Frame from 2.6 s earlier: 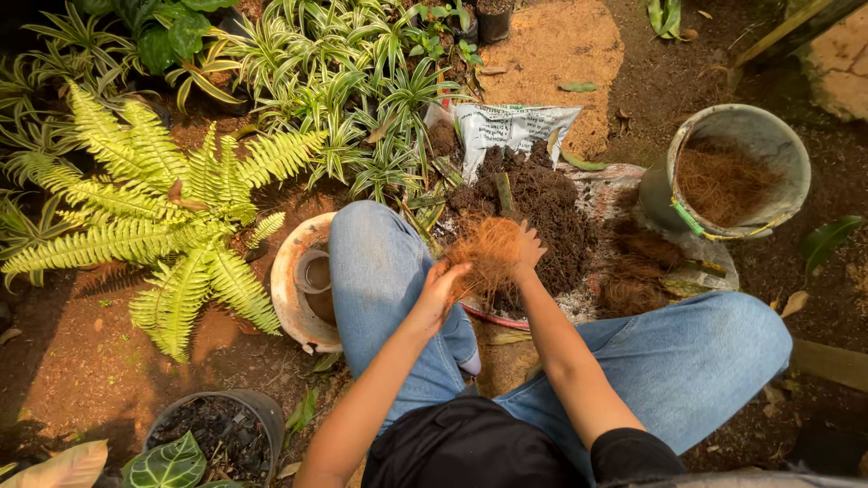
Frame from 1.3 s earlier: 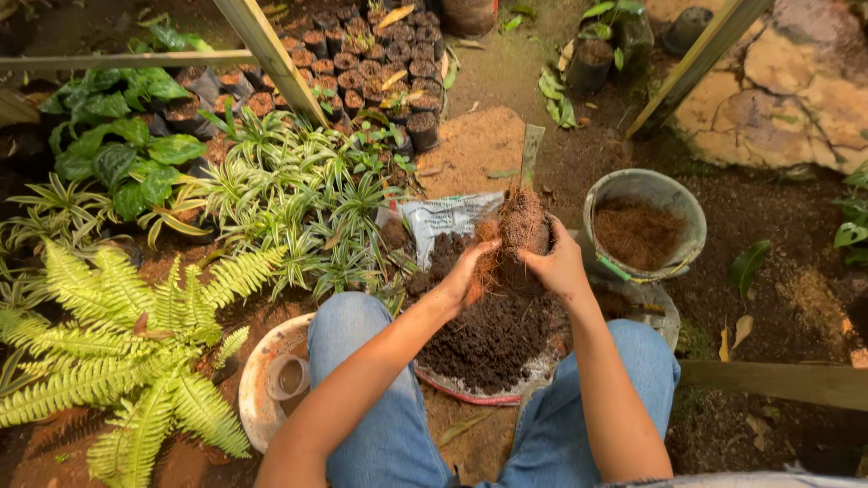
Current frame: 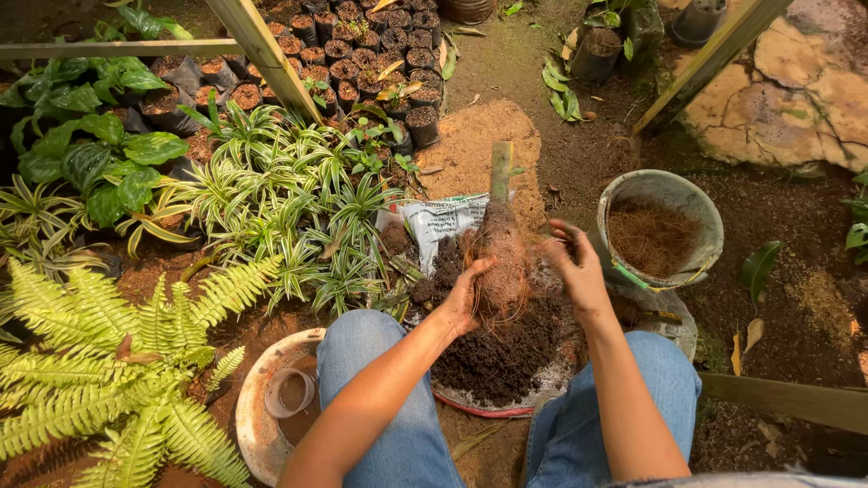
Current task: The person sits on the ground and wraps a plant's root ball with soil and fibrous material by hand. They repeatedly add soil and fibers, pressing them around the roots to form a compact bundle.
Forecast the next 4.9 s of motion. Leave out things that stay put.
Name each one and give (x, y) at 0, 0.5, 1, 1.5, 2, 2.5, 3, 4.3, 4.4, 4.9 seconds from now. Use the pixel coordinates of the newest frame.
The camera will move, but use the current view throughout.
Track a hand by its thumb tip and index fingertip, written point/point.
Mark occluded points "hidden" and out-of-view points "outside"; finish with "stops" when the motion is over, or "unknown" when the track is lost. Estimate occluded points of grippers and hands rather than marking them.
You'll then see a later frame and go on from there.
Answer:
plant cutting with fiber-wrapped root ball: (500, 255) (496, 259) (486, 250) (476, 234) (475, 239) (486, 245) (484, 246) (490, 286) (493, 287) (516, 280)
left hand: (486, 265)/(499, 266) (473, 269)/(488, 266) (493, 268)/(460, 260) (497, 259)/(459, 249) (473, 250)/(441, 257) (484, 262)/(458, 250) (483, 261)/(464, 257) (481, 298)/(466, 284) (480, 297)/(468, 282) (564, 283)/(569, 263)
right hand: (543, 251)/(552, 229) (526, 247)/(509, 243) (534, 251)/(534, 239) (510, 261)/(515, 241) (497, 286)/(491, 267) (499, 276)/(509, 252) (500, 271)/(504, 260) (546, 266)/(555, 254) (586, 246)/(592, 223) (711, 224)/(719, 201)

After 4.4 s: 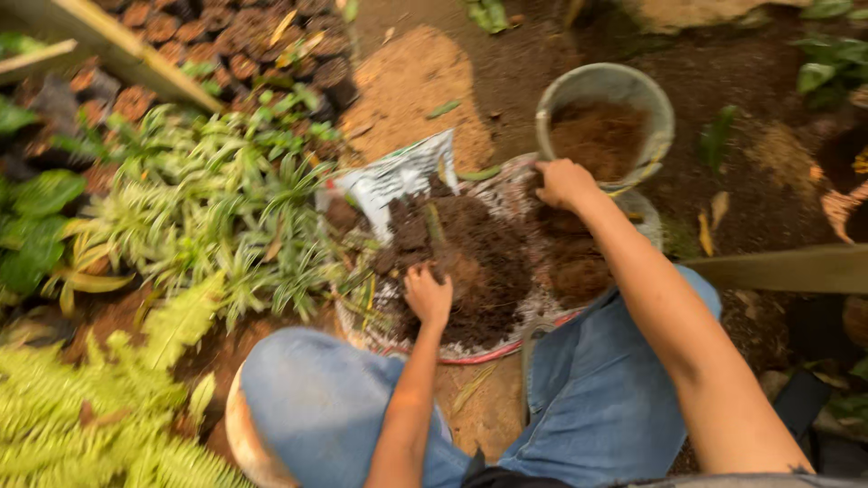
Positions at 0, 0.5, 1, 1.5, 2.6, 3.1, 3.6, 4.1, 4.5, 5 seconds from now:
clump of brown coconut fiber: hidden hidden hidden (616, 139) (645, 114) (644, 109) (793, 54) (751, 9) (605, 57) (459, 263)
left hand: (446, 278)/(430, 265) (525, 239)/(524, 216) (586, 194)/(600, 164) (588, 187)/(601, 147) (617, 130)/(604, 118) (629, 128)/(614, 112) (566, 144)/(554, 145) (601, 139)/(583, 121) (530, 173)/(518, 141) (461, 266)/(459, 236)
right hand: (537, 193)/(537, 164) (659, 131)/(661, 102) (606, 182)/(620, 149) (627, 168)/(621, 151) (654, 132)/(651, 125) (653, 126)/(655, 118) (759, 65)/(764, 54) (764, 14)/(779, 0) (628, 89)/(627, 55) (476, 275)/(453, 234)

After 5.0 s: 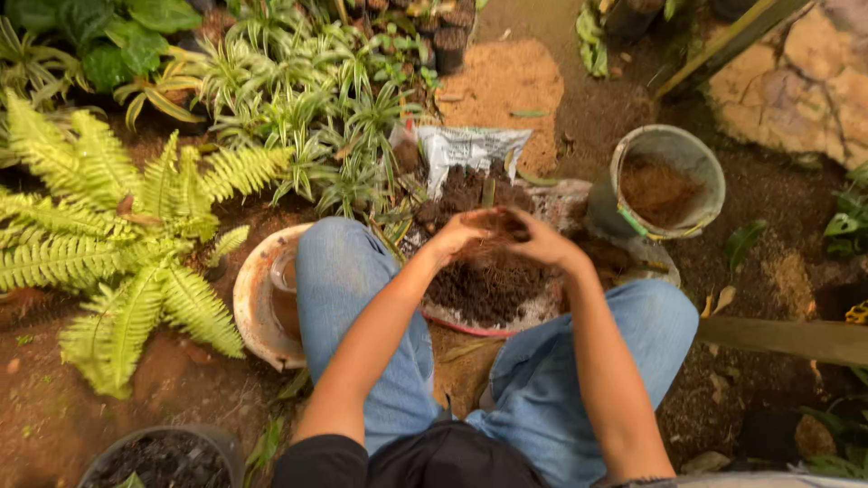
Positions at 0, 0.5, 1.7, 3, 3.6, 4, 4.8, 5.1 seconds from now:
plant cutting with fiber-wrapped root ball: (484, 217) (484, 217) (483, 230) (483, 208) (481, 204) (497, 209) (484, 195) (489, 207)
clump of brown coconut fiber: (494, 230) (488, 240) (483, 244) (481, 218) (482, 212) (494, 219) (484, 203) (486, 218)
left hand: (495, 233)/(504, 207) (483, 247)/(481, 232) (480, 244)/(462, 240) (480, 212)/(455, 222) (485, 210)/(453, 218) (477, 191)/(472, 185) (486, 207)/(454, 214) (471, 192)/(485, 197)
right hand: (504, 247)/(500, 203) (498, 235)/(507, 215) (493, 251)/(502, 230) (484, 244)/(501, 214) (491, 233)/(517, 204) (502, 219)/(515, 206) (490, 224)/(504, 201) (512, 210)/(521, 196)

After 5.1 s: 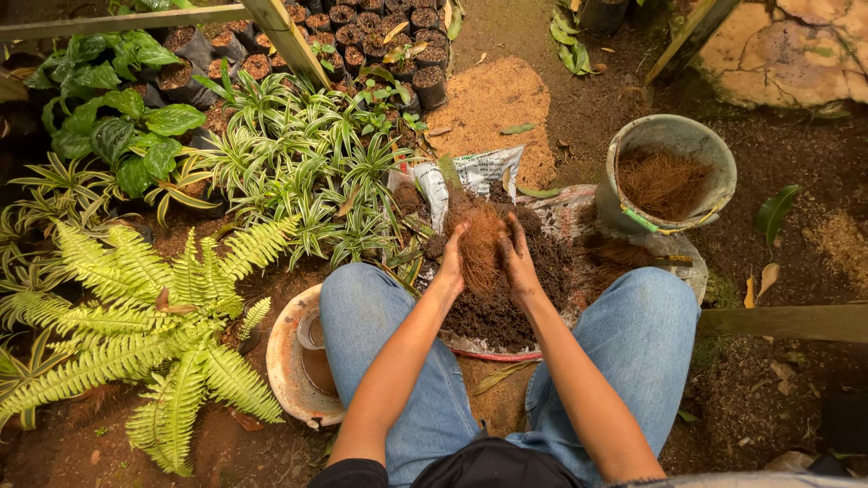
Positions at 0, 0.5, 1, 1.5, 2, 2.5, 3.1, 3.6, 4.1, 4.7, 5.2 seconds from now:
plant cutting with fiber-wrapped root ball: (479, 239) (482, 237) (478, 243) (502, 246) (595, 299) (636, 289) (640, 279) (639, 275) (633, 264) (610, 270) (610, 270)
left hand: (459, 225)/(477, 224) (465, 235)/(471, 232) (466, 235)/(480, 235) (500, 250)/(482, 235) (587, 307)/(575, 280) (625, 295)/(619, 266) (634, 279)/(634, 254) (628, 270)/(629, 257) (629, 276)/(627, 253) (470, 276)/(463, 269) (477, 298)/(468, 297)
right hand: (502, 238)/(511, 219) (497, 253)/(512, 225) (491, 255)/(496, 238) (503, 283)/(518, 254) (570, 318)/(577, 300) (614, 288)/(620, 279) (626, 275)/(626, 268) (614, 275)/(636, 285) (603, 292)/(612, 290) (521, 295)/(549, 286) (511, 298)/(529, 280)

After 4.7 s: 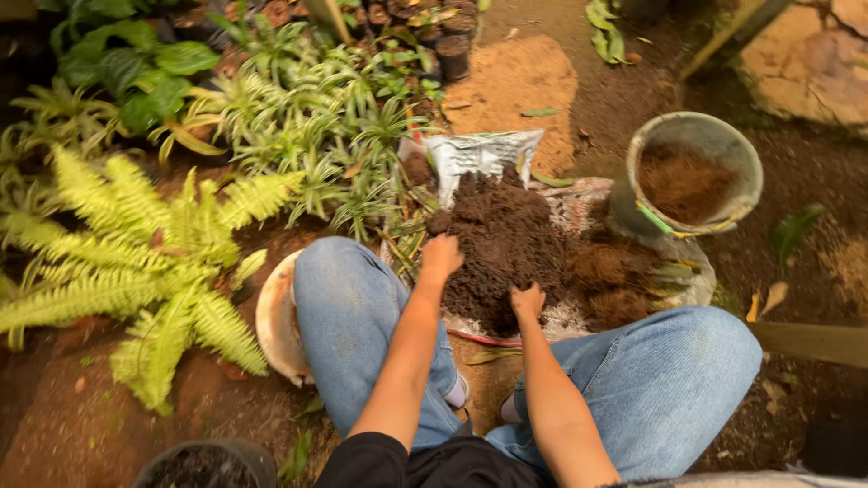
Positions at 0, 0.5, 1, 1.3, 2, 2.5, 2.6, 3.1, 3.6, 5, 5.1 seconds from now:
bare green snake plant leaf cutting: hidden hidden hidden (401, 241) (411, 243) (462, 222) (474, 212) (493, 185) (519, 190) (516, 172) (515, 168)
left hand: (459, 253)/(453, 245) (461, 275)/(454, 274) (471, 310)/(453, 315) (422, 261)/(411, 270) (416, 270)/(417, 264) (458, 237)/(451, 222) (468, 226)/(463, 206) (478, 205)/(480, 185) (498, 203)/(506, 183) (488, 196)/(498, 171) (483, 189)/(494, 171)
right hand: (508, 277)/(538, 271) (497, 279)/(518, 262) (478, 277)/(474, 259) (469, 286)/(478, 260) (480, 287)/(484, 254) (485, 269)/(483, 251) (481, 265)/(487, 249) (492, 264)/(496, 235) (488, 276)/(498, 241) (478, 276)/(469, 262) (484, 274)/(478, 260)

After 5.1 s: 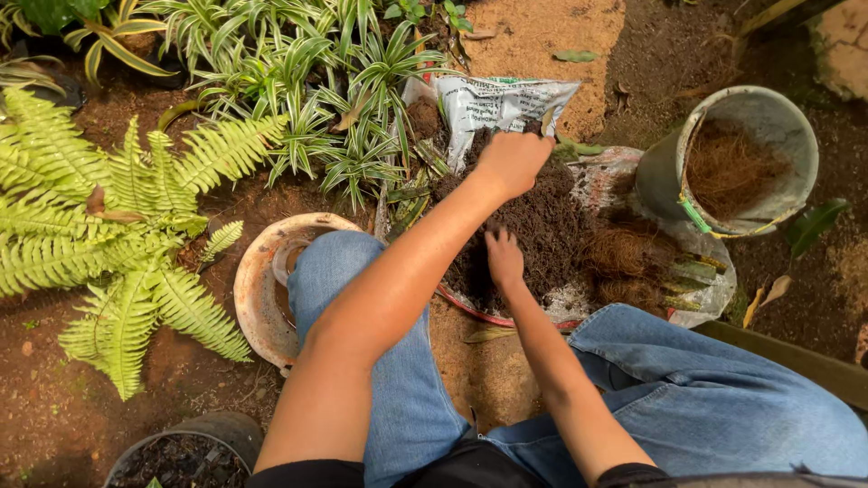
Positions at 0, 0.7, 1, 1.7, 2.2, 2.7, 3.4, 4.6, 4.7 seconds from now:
bare green snake plant leaf cutting: (570, 149) (563, 137) (543, 138) (525, 169) (538, 189) (556, 225) (565, 209) (590, 215) (592, 214)
handful of dark soil: hidden hidden (583, 222) (597, 234) (597, 227) (593, 234) (608, 210) (598, 219) (600, 218)
left hand: (526, 168)/(542, 147) (575, 144)/(562, 114) (555, 143)/(518, 101) (529, 173)/(482, 147) (547, 191)/(504, 163) (569, 210)/(577, 178) (552, 212)/(554, 205) (581, 226)/(587, 210) (578, 232)/(582, 214)
right hand: (495, 250)/(489, 232) (527, 250)/(533, 230) (587, 211)/(581, 206) (582, 253)/(608, 214) (581, 242)/(611, 211) (581, 242)/(584, 216) (601, 231)/(622, 194) (595, 214)/(597, 200) (596, 214)/(601, 200)

